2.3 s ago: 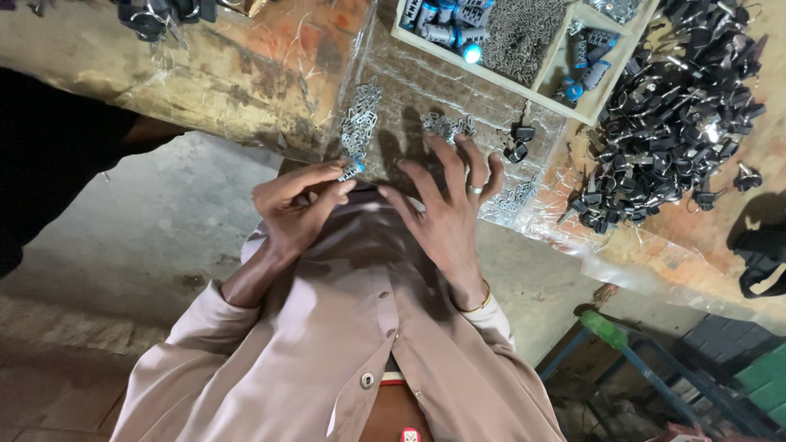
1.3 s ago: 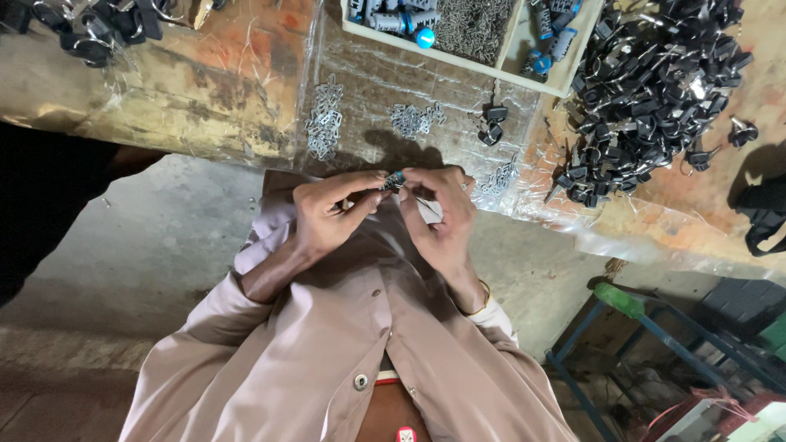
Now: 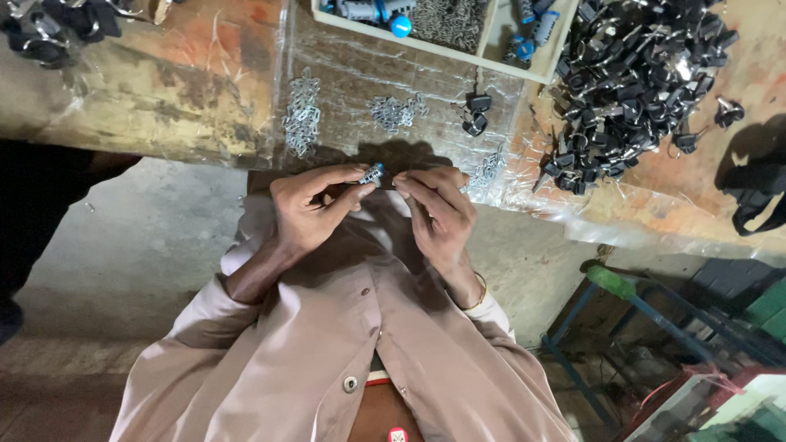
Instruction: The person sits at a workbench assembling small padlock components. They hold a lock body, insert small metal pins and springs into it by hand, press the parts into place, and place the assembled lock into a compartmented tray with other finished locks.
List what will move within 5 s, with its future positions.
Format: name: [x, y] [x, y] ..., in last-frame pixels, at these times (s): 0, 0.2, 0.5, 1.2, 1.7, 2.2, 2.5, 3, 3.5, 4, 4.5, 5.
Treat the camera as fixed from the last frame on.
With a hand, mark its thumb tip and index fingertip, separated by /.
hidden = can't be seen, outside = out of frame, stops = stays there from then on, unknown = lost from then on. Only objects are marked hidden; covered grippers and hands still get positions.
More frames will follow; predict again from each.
grey lock cylinder with blue cap: [371, 174] [373, 174] [380, 173] [363, 165] [360, 166] [363, 163] [365, 163] [334, 166] [330, 165] [368, 172] [378, 193] [367, 180]
bunch of black-headed keys: [476, 113] [476, 113] [476, 113] [476, 113] [476, 113] [476, 113] [476, 113] [476, 113] [476, 113] [476, 113] [478, 154] [480, 193]
left hand: [364, 187]/[359, 170] [363, 188]/[360, 169] [368, 185]/[366, 168] [355, 180]/[348, 164] [354, 180]/[347, 166] [354, 178]/[349, 163] [352, 178]/[350, 161] [327, 182]/[319, 167] [327, 183]/[316, 169] [355, 188]/[355, 175] [375, 198]/[376, 185] [362, 180]/[367, 168]
right hand: [398, 188]/[401, 180] [389, 185]/[406, 169] [391, 182]/[412, 162] [397, 171]/[425, 139] [397, 193]/[406, 170] [380, 185]/[380, 177] [377, 179]/[387, 167] [357, 182]/[350, 167] [368, 191]/[370, 181] [369, 189]/[381, 162] [461, 121]/[476, 112] [475, 189]/[485, 169]

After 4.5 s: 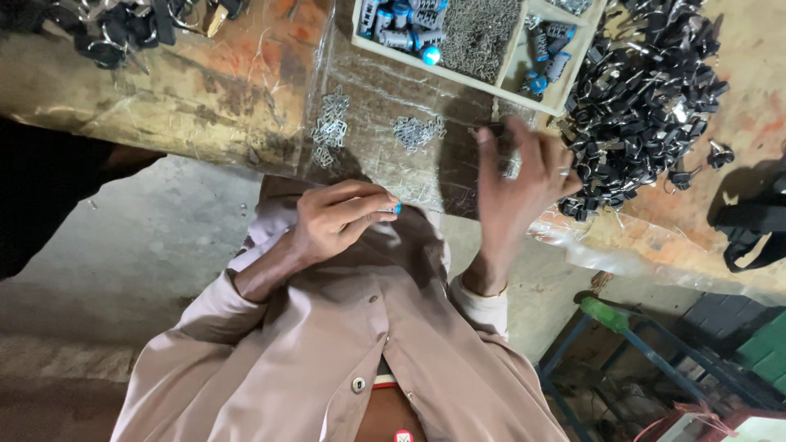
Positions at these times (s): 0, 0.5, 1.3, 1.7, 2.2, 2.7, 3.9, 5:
grey lock cylinder with blue cap: [391, 209] [382, 196] [437, 172] hidden hidden hidden hidden hidden
bunch of black-headed keys: [490, 175] [491, 212] hidden hidden hidden hidden hidden hidden
grey lock cylinder with blue cap: [534, 83] [534, 83] [534, 83] [534, 83] [534, 83] [534, 83] [467, 29] [478, 30]
bunch of black-headed keys: hidden hidden hidden hidden [596, 133] [617, 161] hidden [516, 129]
left hand: [387, 213]/[390, 201] [376, 195]/[383, 184] [399, 214]/[394, 189] [406, 228]/[411, 208] [406, 175]/[414, 159] [477, 75]/[504, 65] [466, 48]/[489, 18] [468, 45]/[471, 12]
right hand: [472, 146]/[486, 138] [485, 209]/[495, 191] [489, 170]/[480, 161] unknown

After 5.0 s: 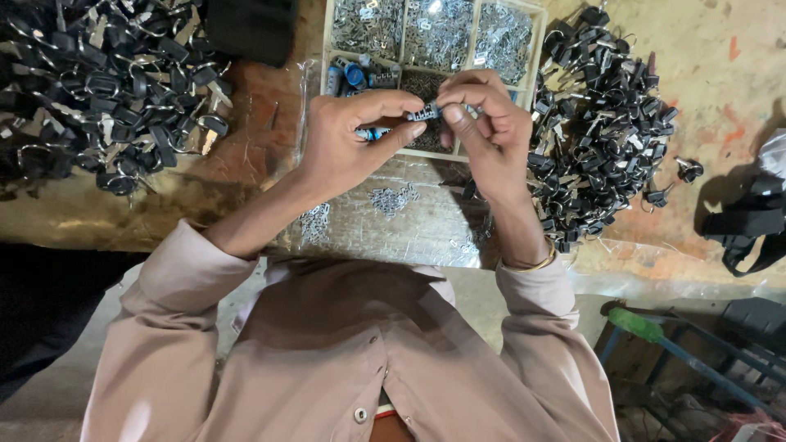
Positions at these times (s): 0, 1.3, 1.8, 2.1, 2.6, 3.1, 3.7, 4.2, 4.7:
right hand: [447, 110]/[442, 102] [450, 120]/[443, 92] [456, 108]/[462, 101] [440, 123]/[435, 112] [434, 131]/[429, 117] [448, 118]/[454, 108] [447, 115]/[450, 105] stops

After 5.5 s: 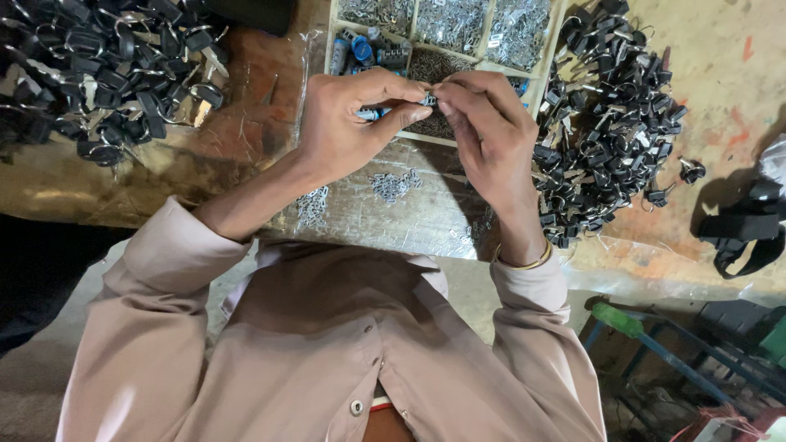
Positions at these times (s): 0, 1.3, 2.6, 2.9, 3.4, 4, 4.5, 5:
grey lock cylinder with blue cap: [429, 98] [311, 167] [378, 238] [370, 236] [373, 235] [376, 236] [379, 238] [383, 241]
left hand: [422, 109]/[419, 93] [307, 180]/[287, 160] [367, 250]/[367, 234] [362, 248]/[358, 232] [365, 249]/[363, 233] [369, 248]/[366, 233] [371, 252]/[369, 235] [373, 253]/[372, 237]
right hand: [444, 99]/[441, 87] [346, 235]/[352, 201] [389, 244]/[402, 234] [391, 237]/[388, 219] [400, 256]/[406, 254] [387, 245]/[405, 235] [389, 248]/[407, 241] [391, 252]/[400, 247]

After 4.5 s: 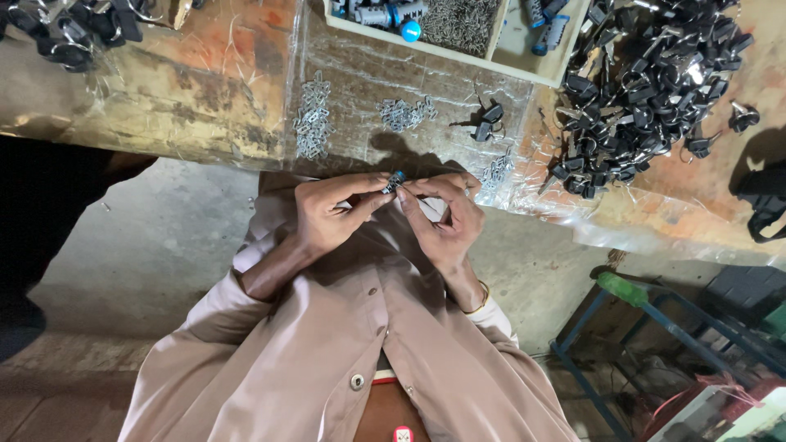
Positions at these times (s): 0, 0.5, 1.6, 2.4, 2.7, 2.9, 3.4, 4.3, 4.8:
grey lock cylinder with blue cap: [393, 183] [397, 186] [374, 176] [375, 176] [319, 168] [327, 168] [381, 180] [385, 181] [379, 179]
left hand: [383, 198]/[382, 178] [386, 199]/[385, 180] [366, 191]/[361, 175] [364, 189]/[362, 172] [318, 183]/[305, 169] [324, 185]/[311, 170] [373, 195]/[368, 176] stops
right hand: [403, 193]/[423, 185] [405, 198]/[415, 191] [430, 212]/[435, 211] [382, 188]/[385, 174] [347, 179]/[345, 137] [362, 189]/[373, 172] [422, 184]/[423, 173] [392, 197]/[410, 175] [409, 163]/[429, 135]

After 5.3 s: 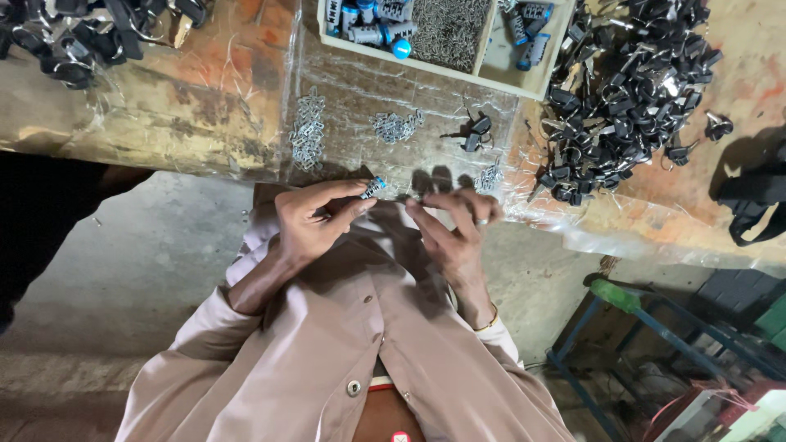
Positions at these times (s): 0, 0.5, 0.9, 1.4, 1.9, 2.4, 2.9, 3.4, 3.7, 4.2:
grey lock cylinder with blue cap: [372, 188] [376, 187] [384, 189] [405, 227] [398, 199] [400, 199] [381, 194] [377, 185] stops
left hand: [366, 203]/[361, 185] [369, 201]/[366, 181] [368, 203]/[368, 190] [391, 236]/[393, 220] [387, 213]/[387, 194] [385, 213]/[387, 199] [374, 207]/[369, 189] [369, 198]/[365, 180] stops
right hand: [408, 210]/[409, 203] [391, 202]/[397, 193] [383, 207]/[392, 196] [406, 234]/[414, 226] [412, 212]/[413, 203] [405, 220]/[410, 207] [423, 212]/[428, 204] [427, 204]/[442, 189] [418, 213]/[416, 209] [389, 196]/[396, 187]

